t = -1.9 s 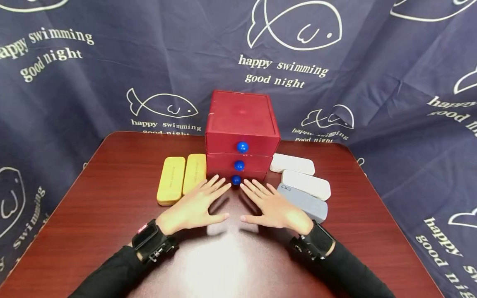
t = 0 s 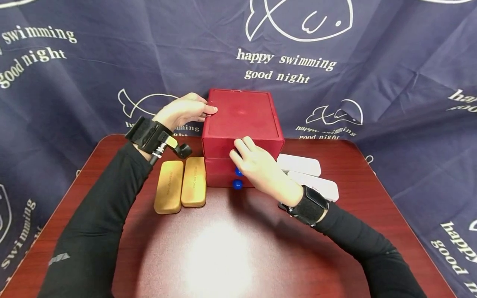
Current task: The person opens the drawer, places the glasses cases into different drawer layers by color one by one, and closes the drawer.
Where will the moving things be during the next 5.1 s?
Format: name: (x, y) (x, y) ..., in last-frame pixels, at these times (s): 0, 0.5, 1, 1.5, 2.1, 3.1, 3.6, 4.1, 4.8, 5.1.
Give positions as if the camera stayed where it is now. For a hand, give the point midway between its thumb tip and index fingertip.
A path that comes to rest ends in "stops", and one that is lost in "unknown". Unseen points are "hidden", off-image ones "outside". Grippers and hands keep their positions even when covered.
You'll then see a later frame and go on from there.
red drawer with blue knob: (243, 149) (244, 161) (245, 172) (246, 182) stops
right hand: (234, 155) (238, 174) (238, 197) (238, 220) (259, 203) (307, 162) (309, 169) (310, 174) (309, 186) (308, 203)

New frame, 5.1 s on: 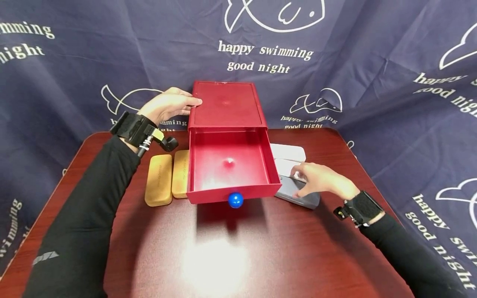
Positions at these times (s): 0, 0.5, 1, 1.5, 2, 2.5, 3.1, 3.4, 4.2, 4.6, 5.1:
gray glasses case: (296, 192) (294, 190) (293, 190) (293, 194) (295, 192) (303, 180) (308, 137) (297, 115) (232, 123) (221, 143) (225, 154)
right hand: (293, 188) (291, 195) (287, 194) (286, 195) (291, 194) (299, 180) (305, 136) (295, 117) (232, 130) (219, 146) (223, 157)

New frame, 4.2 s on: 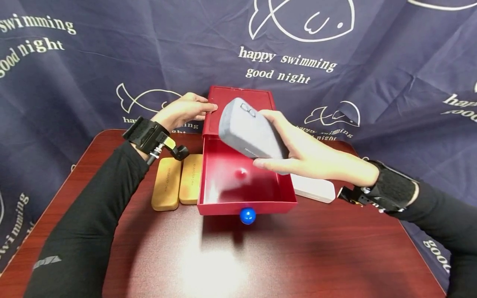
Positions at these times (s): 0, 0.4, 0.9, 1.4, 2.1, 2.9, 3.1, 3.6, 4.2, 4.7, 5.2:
gray glasses case: (254, 134) (240, 153) (242, 165) (240, 170) (241, 169) (239, 168) stops
right hand: (253, 141) (238, 156) (239, 167) (236, 173) (237, 173) (234, 173) (233, 173) (233, 172) (232, 169) (230, 174) (229, 224)

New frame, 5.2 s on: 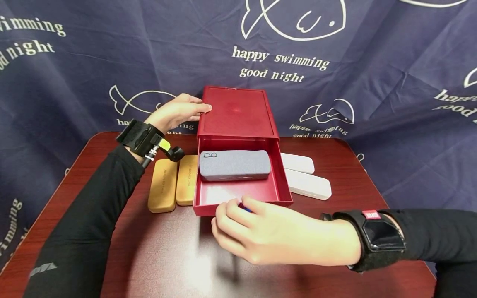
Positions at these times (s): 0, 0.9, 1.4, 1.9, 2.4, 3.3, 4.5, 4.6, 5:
red drawer with blue knob: (241, 183) (241, 183) (242, 182) (242, 170) (242, 163) (239, 150) stops
right hand: (225, 224) (239, 219) (234, 213) (230, 191) (228, 180) (224, 154) stops

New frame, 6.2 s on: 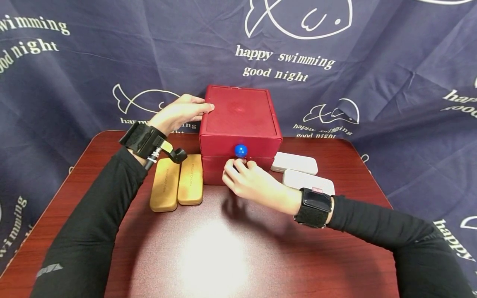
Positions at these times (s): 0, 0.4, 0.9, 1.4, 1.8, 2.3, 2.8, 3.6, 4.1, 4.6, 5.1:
red drawer with blue knob: (237, 166) (237, 166) (238, 166) (238, 170) (239, 174) (240, 179) (241, 182) (241, 185) stops
right hand: (230, 170) (231, 171) (227, 169) (224, 173) (226, 185) (227, 199) (228, 207) (232, 218) (232, 223) (239, 216) (292, 148)

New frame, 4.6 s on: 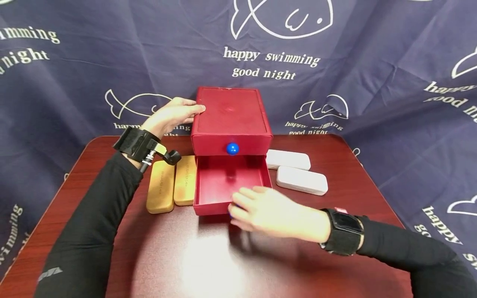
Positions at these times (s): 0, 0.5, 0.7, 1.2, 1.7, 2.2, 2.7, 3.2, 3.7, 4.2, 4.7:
right hand: (232, 213) (280, 146) (291, 150) (296, 176) (301, 183) (301, 186) stops

